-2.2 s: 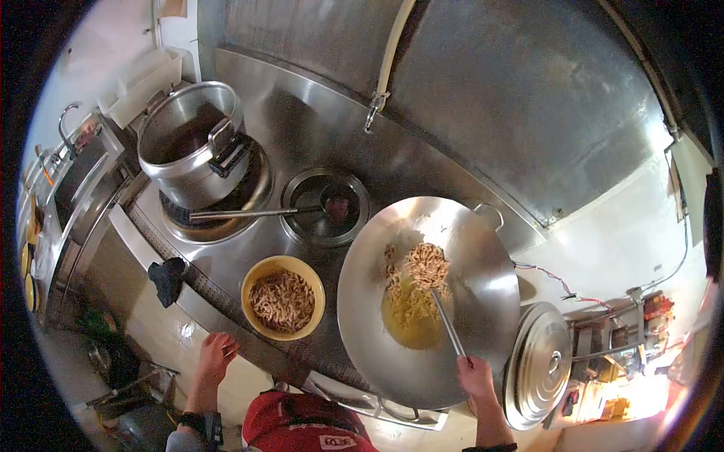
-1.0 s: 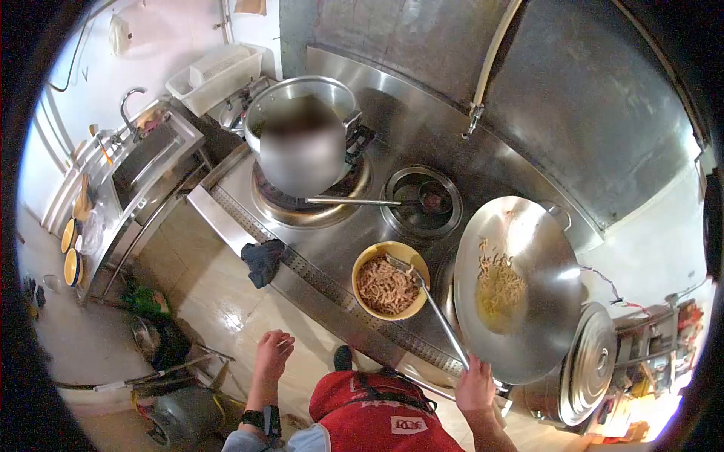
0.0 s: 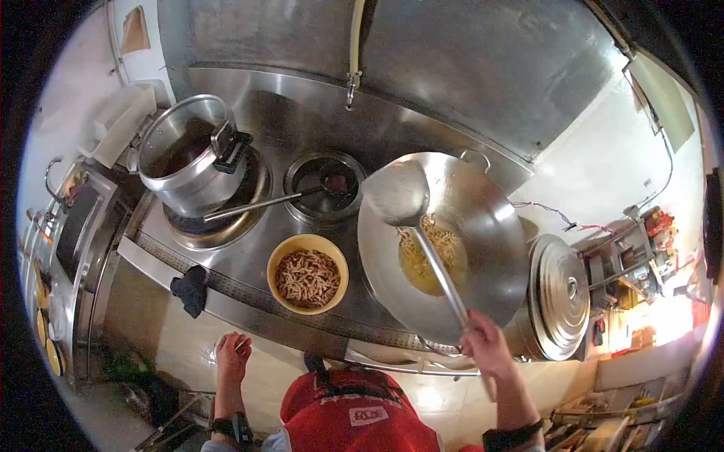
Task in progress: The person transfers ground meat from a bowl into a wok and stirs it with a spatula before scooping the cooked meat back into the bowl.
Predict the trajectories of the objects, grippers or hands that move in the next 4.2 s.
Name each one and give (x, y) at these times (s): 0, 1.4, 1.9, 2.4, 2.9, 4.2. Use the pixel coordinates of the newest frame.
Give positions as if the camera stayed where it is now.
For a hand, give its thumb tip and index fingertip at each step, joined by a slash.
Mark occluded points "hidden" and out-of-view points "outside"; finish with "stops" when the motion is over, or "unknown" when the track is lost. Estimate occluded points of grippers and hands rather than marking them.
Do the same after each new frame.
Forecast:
long-handled metal spatula: (434, 261) (507, 209) (468, 190) (502, 199) (522, 254) (460, 231)
left hand: (236, 336)/(237, 337) (274, 355)/(275, 358) (273, 365)/(272, 367) (276, 359)/(277, 361) (279, 343)/(280, 345) (254, 352)/(256, 355)
right hand: (468, 330)/(465, 319) (540, 232)/(538, 222) (510, 199)/(505, 190) (533, 205)/(532, 199) (557, 255)/(562, 254) (490, 246)/(494, 244)

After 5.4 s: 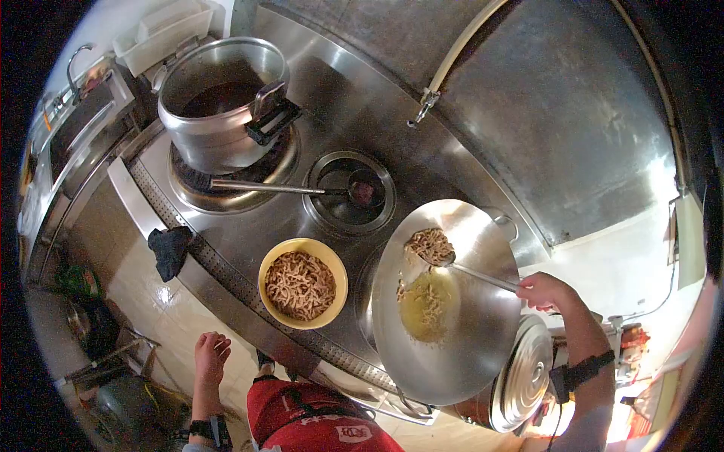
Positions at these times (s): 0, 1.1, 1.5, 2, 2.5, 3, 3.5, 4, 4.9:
long-handled metal spatula: (481, 276) (484, 268) (484, 268) (484, 267) (479, 279) (447, 297) (464, 293) (452, 323) (323, 353)
left hand: (212, 333)/(215, 336) (213, 332)/(214, 335) (212, 331)/(214, 334) (211, 329)/(213, 332) (218, 332)/(219, 334) (229, 324)/(229, 326) (231, 330)/(230, 332) (245, 315)/(244, 314) (195, 321)/(195, 321)
right hand: (518, 295)/(520, 296) (523, 283)/(523, 283) (523, 282)/(523, 282) (524, 280)/(524, 282) (515, 301)/(515, 298) (455, 342)/(456, 337) (471, 337)/(474, 332) (470, 389)/(472, 380) (355, 407)/(339, 411)

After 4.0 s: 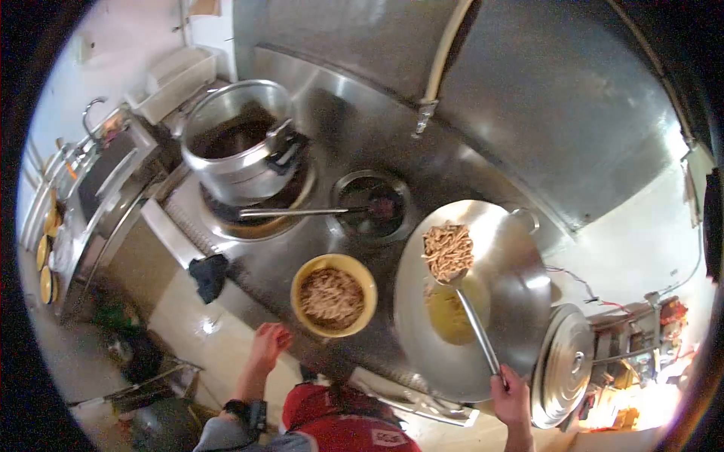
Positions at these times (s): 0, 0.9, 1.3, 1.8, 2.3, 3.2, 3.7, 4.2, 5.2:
long-handled metal spatula: (472, 316) (352, 355) (354, 351) (501, 346) (504, 372) (496, 302) (502, 282) (509, 269) (473, 376)
left hand: (280, 327)/(280, 327) (235, 334)/(234, 335) (248, 334)/(249, 334) (277, 337)/(275, 338) (290, 342)/(289, 344) (273, 361)/(272, 362) (266, 356)/(267, 358) (257, 357)/(258, 359) (270, 342)/(271, 344)
right hand: (494, 379)/(497, 371) (383, 404)/(369, 410) (390, 407)/(387, 405) (521, 389)/(523, 387) (531, 397)/(536, 396) (513, 332)/(517, 328) (529, 298)/(536, 298) (533, 281)/(542, 280) (496, 406)/(498, 412)

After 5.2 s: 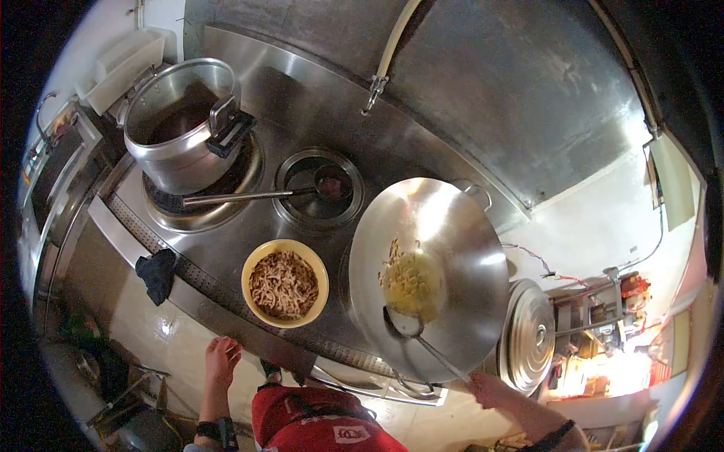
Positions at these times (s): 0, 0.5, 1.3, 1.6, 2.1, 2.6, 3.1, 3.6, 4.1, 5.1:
long-handled metal spatula: (439, 356) (429, 285) (456, 255) (454, 248) (463, 242) (463, 236) (463, 246) (432, 274) (446, 277) (359, 324)
left hand: (226, 340)/(227, 342) (211, 341)/(213, 344) (223, 350)/(224, 352) (222, 353)/(223, 354) (220, 353)/(221, 354) (218, 352)/(219, 354) (218, 352)/(219, 354) (212, 348)/(212, 349) (230, 341)/(230, 342) (195, 361)/(196, 361)
right hand: (467, 385)/(470, 391) (450, 327)/(454, 328) (485, 279)/(490, 280) (489, 270)/(494, 275) (496, 258)/(503, 262) (501, 250)/(505, 254) (495, 267)/(498, 271) (447, 314)/(448, 315) (467, 331)/(468, 328) (410, 388)/(411, 368)

